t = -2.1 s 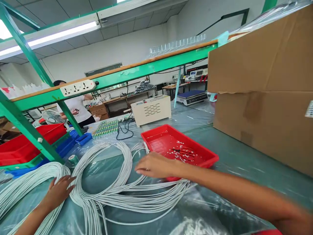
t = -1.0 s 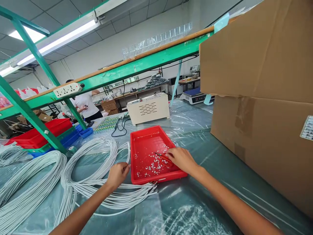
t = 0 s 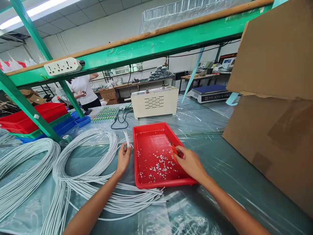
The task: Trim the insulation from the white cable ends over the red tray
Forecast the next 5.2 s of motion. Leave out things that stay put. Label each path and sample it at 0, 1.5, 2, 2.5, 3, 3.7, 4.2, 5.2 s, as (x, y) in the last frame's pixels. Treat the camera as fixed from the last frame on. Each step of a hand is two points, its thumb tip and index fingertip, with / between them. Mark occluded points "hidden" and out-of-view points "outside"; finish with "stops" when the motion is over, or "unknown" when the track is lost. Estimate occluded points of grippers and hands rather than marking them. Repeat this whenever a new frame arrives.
orange-handled scissors: (175, 151) (168, 174) (170, 172) (172, 176) (171, 179) (169, 184) (169, 186) (171, 183)
bunch of white cable ends: (127, 142) (145, 165) (139, 166) (139, 164) (137, 165) (140, 169) stops
left hand: (132, 145)/(133, 145) (149, 168)/(146, 172) (147, 166)/(147, 164) (147, 162)/(150, 164) (146, 163)/(148, 165) (149, 169)/(151, 172) stops
right hand: (173, 153)/(173, 154) (148, 166)/(149, 164) (151, 163)/(153, 164) (156, 165)/(158, 163) (156, 170)/(168, 175) (153, 176)/(167, 179) (152, 177)/(167, 182) (152, 170)/(158, 175)

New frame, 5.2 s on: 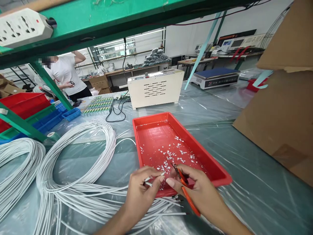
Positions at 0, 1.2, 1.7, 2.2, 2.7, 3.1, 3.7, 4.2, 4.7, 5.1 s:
orange-handled scissors: (184, 185) (174, 206) (170, 206) (172, 205) (173, 204) (172, 203) (172, 197) (176, 189) (176, 186) (173, 181)
bunch of white cable ends: (151, 180) (134, 163) (133, 163) (134, 164) (133, 164) (134, 163) (136, 163) (143, 166) stops
left hand: (163, 178)/(165, 180) (141, 161)/(149, 162) (140, 161)/(149, 164) (143, 162)/(152, 164) (142, 163)/(150, 161) (142, 162)/(151, 162) (142, 162)/(152, 160) (149, 166)/(157, 166) (153, 170)/(163, 171) (151, 166)/(159, 174)
right hand: (167, 180)/(175, 184) (164, 206)/(163, 220) (161, 201)/(165, 229) (163, 193)/(167, 226) (163, 191)/(167, 224) (163, 191)/(168, 225) (157, 195)/(169, 208) (159, 185)/(162, 185) (161, 184)/(166, 189) (158, 181)/(162, 183)

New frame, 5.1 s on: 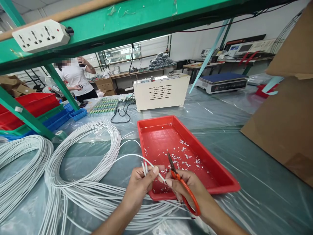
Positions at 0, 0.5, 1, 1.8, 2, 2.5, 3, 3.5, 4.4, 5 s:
orange-handled scissors: (179, 183) (187, 179) (187, 188) (191, 181) (190, 187) (174, 195) (183, 194) (181, 193) (173, 201) (187, 167)
bunch of white cable ends: (149, 167) (154, 178) (152, 176) (155, 179) (158, 176) (146, 166) (140, 168) (145, 172) (148, 174) (148, 167)
left hand: (158, 167)/(165, 175) (167, 175)/(173, 175) (170, 179)/(168, 181) (170, 181)/(174, 182) (171, 176)/(181, 181) (154, 166)/(160, 172) (155, 166)/(153, 173) (161, 175)/(160, 178) (163, 173)/(163, 181) (158, 166)/(157, 174)
right hand: (164, 182)/(168, 184) (171, 174)/(180, 185) (175, 182)/(173, 179) (181, 174)/(183, 181) (179, 176)/(183, 184) (171, 189)/(166, 193) (164, 197)/(168, 196) (169, 185)/(169, 186) (168, 195)/(169, 201) (185, 167)/(185, 168)

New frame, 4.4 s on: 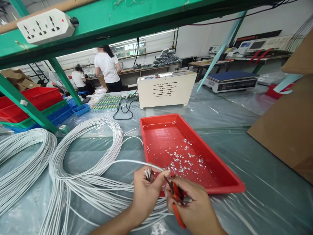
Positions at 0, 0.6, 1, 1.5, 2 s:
orange-handled scissors: (176, 198) (190, 165) (184, 188) (200, 187) (198, 182)
bunch of white cable ends: (151, 170) (151, 164) (153, 166) (158, 175) (156, 176)
left hand: (167, 170)/(165, 178) (161, 162)/(160, 171) (164, 166)/(162, 177) (173, 179)/(175, 171) (174, 176)/(179, 180)
right hand: (171, 192)/(171, 198) (188, 165)/(188, 166) (178, 184)/(167, 177) (182, 174)/(177, 175) (178, 176)/(175, 172)

